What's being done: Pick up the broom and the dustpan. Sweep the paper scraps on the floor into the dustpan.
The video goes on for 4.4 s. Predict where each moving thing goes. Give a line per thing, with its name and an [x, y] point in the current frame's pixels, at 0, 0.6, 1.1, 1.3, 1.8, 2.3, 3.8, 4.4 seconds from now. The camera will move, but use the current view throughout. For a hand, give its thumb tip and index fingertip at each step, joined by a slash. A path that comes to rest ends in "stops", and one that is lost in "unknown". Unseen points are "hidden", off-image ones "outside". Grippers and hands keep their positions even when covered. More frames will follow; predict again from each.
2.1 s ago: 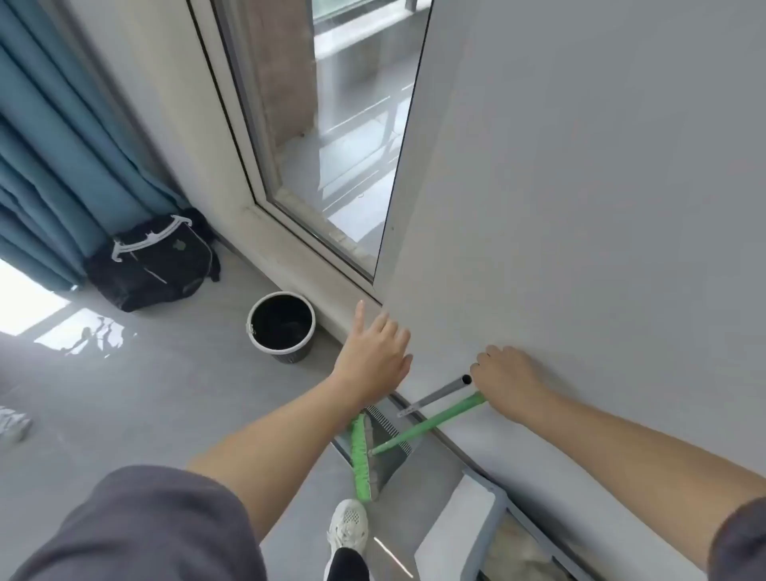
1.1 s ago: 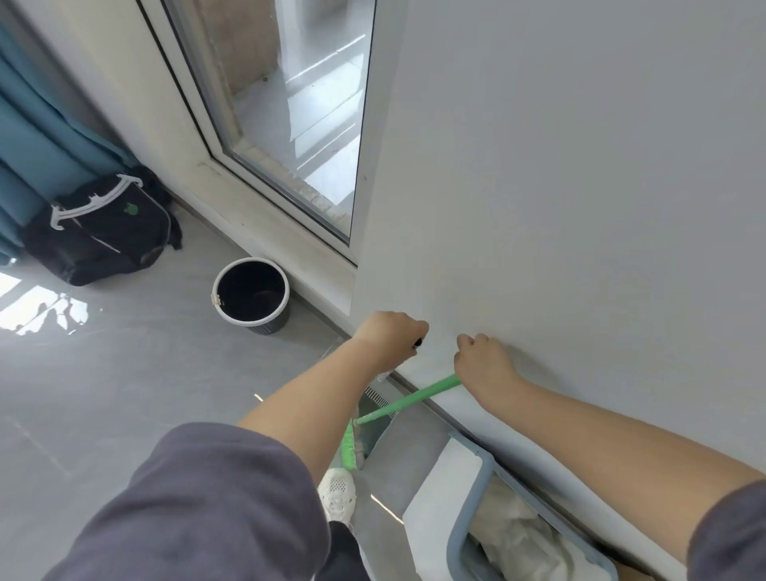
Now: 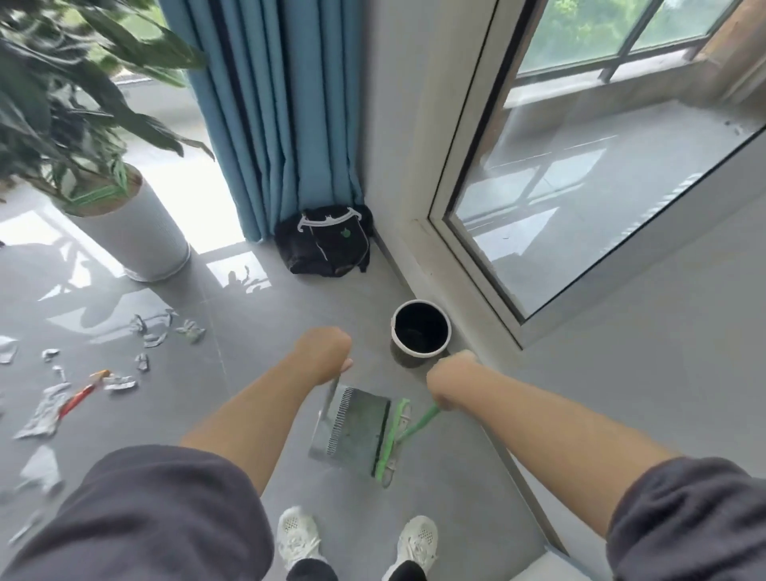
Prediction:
green broom: [401, 437] [320, 372] [309, 362] [302, 336] [279, 283] [173, 273] [19, 350] outside
gray long-handled dustpan: [354, 429] [227, 397] [230, 383] [232, 369] [214, 333] [68, 324] outside outside
small crumpled paper scrap: [190, 329] [190, 329] [190, 329] [190, 329] [190, 329] [190, 329] [89, 361] [35, 369]
left hand: [350, 355]/[333, 352] [228, 356]/[214, 364] [213, 377]/[206, 392] [214, 374]/[209, 383] [182, 337]/[186, 344] [49, 325]/[55, 340] outside outside
right hand: [447, 392]/[441, 382] [355, 388]/[358, 389] [334, 412]/[327, 418] [331, 383]/[326, 389] [315, 327]/[308, 330] [211, 313]/[216, 317] [71, 347]/[89, 349] [46, 358]/[61, 357]

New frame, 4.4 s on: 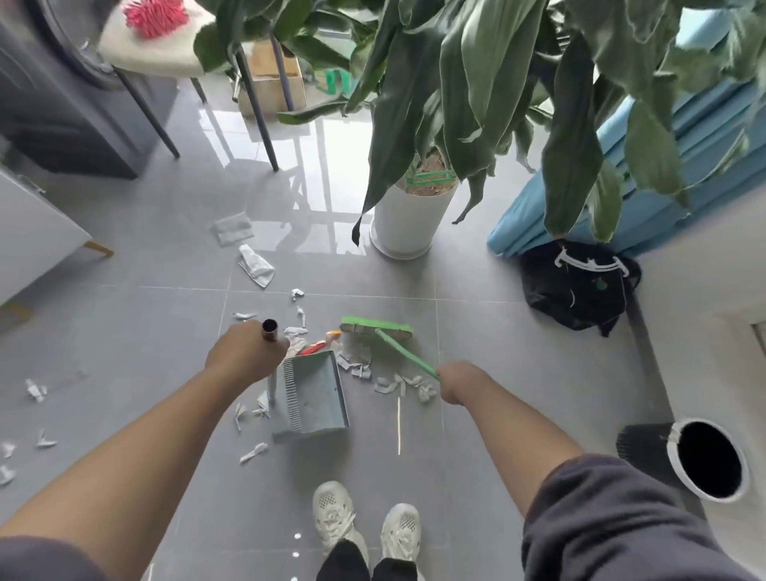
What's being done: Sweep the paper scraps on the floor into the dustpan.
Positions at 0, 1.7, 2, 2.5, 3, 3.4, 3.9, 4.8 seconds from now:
green broom: [383, 335] [404, 425] [345, 422] [348, 406] [395, 421] [305, 445] [353, 397] [294, 401]
gray long-handled dustpan: [310, 394] [293, 459] [315, 466] [314, 449] [263, 462] [278, 461] [266, 436] [251, 421]
orange wrapper strip: [316, 346] [349, 410] [351, 419] [354, 440] [325, 435] [284, 435] [275, 427] [230, 386]
small crumpled paper scrap: [424, 389] [380, 432] [331, 443] hidden hidden hidden hidden hidden
left hand: [270, 339]/[261, 356] [285, 393]/[276, 412] [308, 399]/[298, 421] [271, 403]/[266, 421] [243, 410]/[233, 428] [251, 417]/[242, 437] [235, 393]/[227, 413] [212, 386]/[210, 402]
right hand: [448, 390]/[444, 384] [422, 486]/[425, 484] [388, 488]/[388, 484] [427, 450]/[417, 439] [415, 483]/[415, 499] [352, 494]/[343, 498] [418, 448]/[409, 440] [396, 420]/[376, 409]

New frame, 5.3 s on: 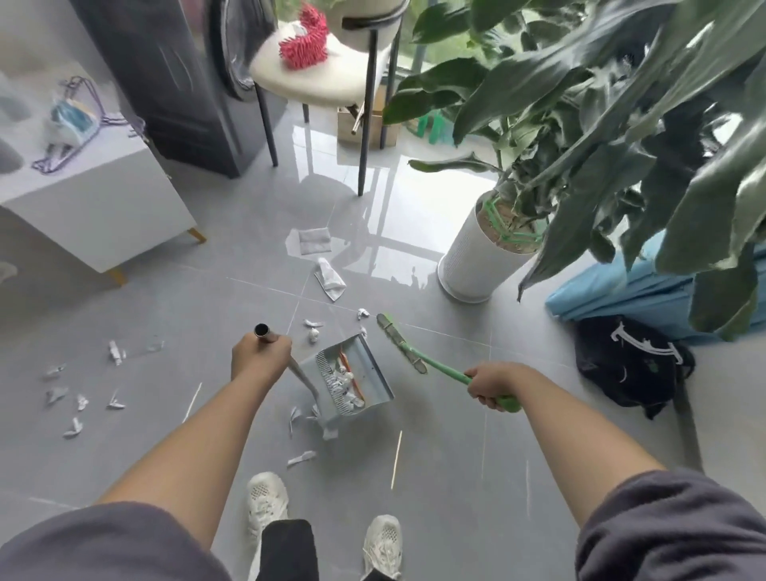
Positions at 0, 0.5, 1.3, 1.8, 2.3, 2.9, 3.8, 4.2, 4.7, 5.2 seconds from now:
green broom: [413, 352] [329, 238] [306, 194] [300, 260] [303, 317] [357, 356] [227, 356] [279, 378] [304, 440] [234, 438]
gray long-handled dustpan: [349, 379] [266, 272] [249, 220] [200, 269] [191, 340] [196, 382] [203, 371] [186, 391] [102, 448] [46, 464]
orange wrapper strip: [351, 375] [271, 275] [252, 219] [205, 267] [199, 338] [201, 379] hidden hidden hidden hidden
large crumpled white paper: [346, 364] [346, 364] [346, 364] [346, 364] [329, 390] [303, 386] [225, 371] [207, 391] [126, 445] [75, 462]
folded white tissue: [330, 279] [330, 279] [330, 279] [341, 322] hidden hidden hidden hidden hidden hidden
flat rectangular tissue: [315, 241] [315, 241] [311, 238] [311, 284] [310, 357] [300, 364] hidden hidden hidden hidden
triangular white paper scrap: [319, 414] [319, 414] [319, 414] [319, 414] [319, 414] [319, 414] [301, 411] [320, 421] [320, 421] [280, 432]
left hand: [279, 342]/[279, 355] [204, 247]/[214, 256] [201, 184]/[208, 199] [154, 225]/[154, 239] [141, 287]/[148, 309] [153, 342]/[141, 355] [177, 338]/[165, 351] [143, 354]/[147, 359] [35, 395]/[45, 408] outside/[8, 419]
right hand: [478, 392]/[467, 394] [374, 291]/[370, 294] [340, 220]/[341, 227] [344, 287]/[346, 290] [364, 364]/[358, 367] [376, 409]/[375, 419] [274, 418]/[272, 402] [311, 447]/[305, 432] [316, 523]/[317, 517] [233, 520]/[237, 527]

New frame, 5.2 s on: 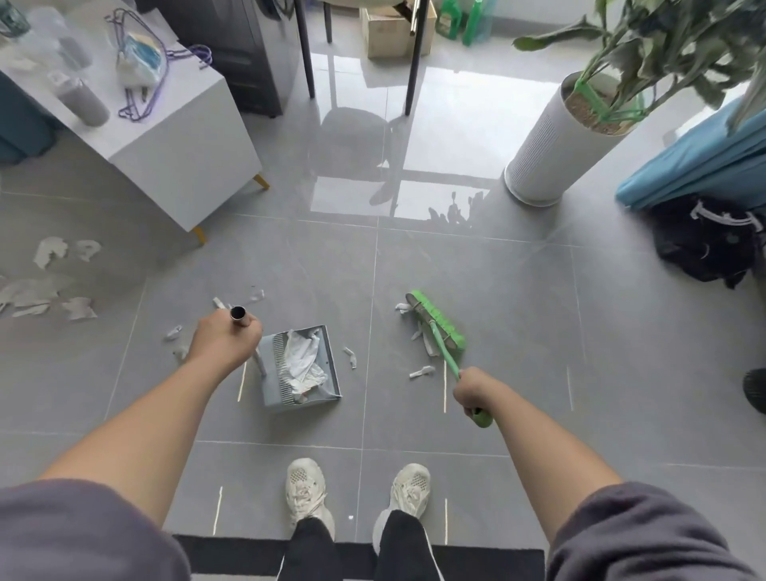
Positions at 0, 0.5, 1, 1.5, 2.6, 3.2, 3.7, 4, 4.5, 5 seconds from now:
green broom: [436, 331] [334, 344] [359, 336] [332, 380] [324, 322] [227, 329] [320, 334] [254, 346] [182, 329] [195, 321]
gray long-handled dustpan: [299, 369] [310, 368] [266, 357] [262, 377] [191, 371] [91, 342] [116, 342] [140, 342] [123, 351] [120, 352]
large crumpled white paper: [304, 371] [315, 367] [281, 361] [279, 377] [210, 368] [123, 345] [150, 345] [170, 345] [154, 352] [156, 349]
small twisted paper scrap: [421, 373] [376, 398] [356, 394] hidden hidden hidden hidden hidden hidden hidden
left hand: [245, 322]/[251, 336] [264, 330]/[265, 345] [229, 323]/[228, 337] [221, 339]/[220, 353] [109, 337]/[126, 351] [20, 305]/[37, 317] [80, 304]/[94, 322] [107, 310]/[122, 323] [75, 317]/[101, 329] [56, 317]/[79, 328]
right hand: [466, 393]/[463, 401] [383, 402]/[362, 392] [420, 381]/[412, 368] [356, 419]/[346, 414] [370, 376]/[367, 382] [287, 361]/[293, 355] [353, 389]/[351, 398] [274, 405]/[267, 408] [266, 384]/[265, 365] [274, 367]/[275, 349]

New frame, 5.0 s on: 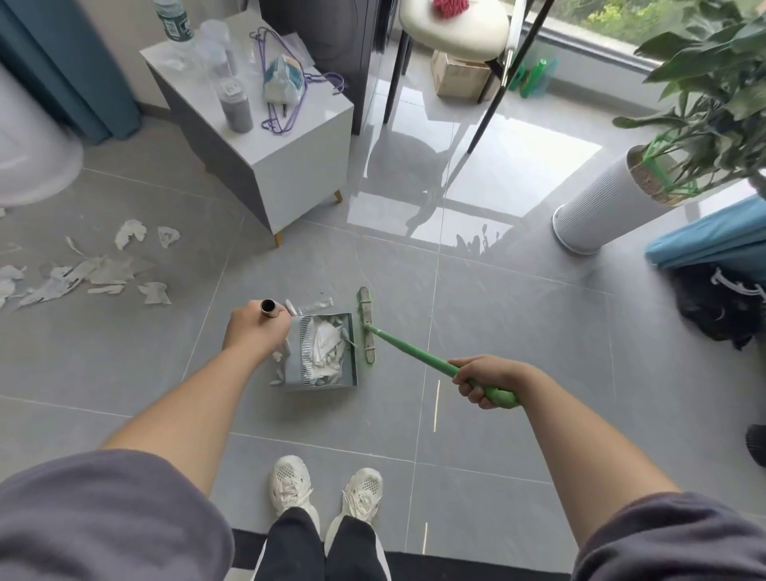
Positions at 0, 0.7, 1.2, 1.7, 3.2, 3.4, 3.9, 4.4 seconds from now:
green broom: [375, 332] [334, 301] [255, 289] [227, 293] [346, 321] [343, 319] [311, 334] [234, 352]
gray long-handled dustpan: [320, 352] [223, 328] [131, 317] [77, 337] [151, 337] [113, 345] [127, 361] [192, 364]
large crumpled white paper: [324, 351] [225, 327] [135, 314] [82, 335] [156, 335] [119, 342] [135, 358] [190, 362]
left hand: [274, 315]/[284, 326] [150, 295]/[163, 309] [54, 287]/[72, 299] outside/[11, 311] [77, 296]/[91, 307] [41, 305]/[54, 317] [72, 325]/[83, 337] [145, 343]/[157, 358]
right hand: [458, 382]/[442, 365] [383, 359]/[372, 353] [302, 328]/[306, 321] [305, 325]/[300, 322] [390, 365]/[393, 369] [379, 366]/[384, 370] [329, 384]/[335, 392] [255, 391]/[250, 388]

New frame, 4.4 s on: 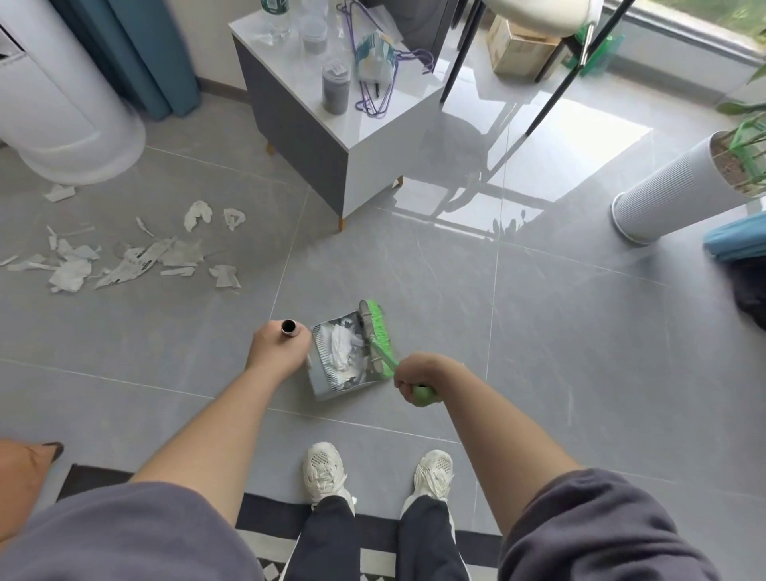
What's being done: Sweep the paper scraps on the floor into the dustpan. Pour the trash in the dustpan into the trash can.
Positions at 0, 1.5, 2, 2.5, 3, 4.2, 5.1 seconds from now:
green broom: [377, 345] [404, 315] [358, 325] [308, 336] [197, 365] outside outside
gray long-handled dustpan: [343, 357] [231, 342] [186, 362] [166, 376] [150, 387] [751, 400] outside
large crumpled white paper: [341, 355] [233, 337] [190, 355] [168, 369] [149, 380] hidden hidden
left hand: [299, 335]/[310, 350] [141, 307]/[161, 307] [94, 335]/[114, 339] [93, 346]/[117, 357] [86, 356]/[113, 365] outside/[750, 313] outside
right hand: [398, 383]/[400, 381] [440, 359]/[435, 358] unknown

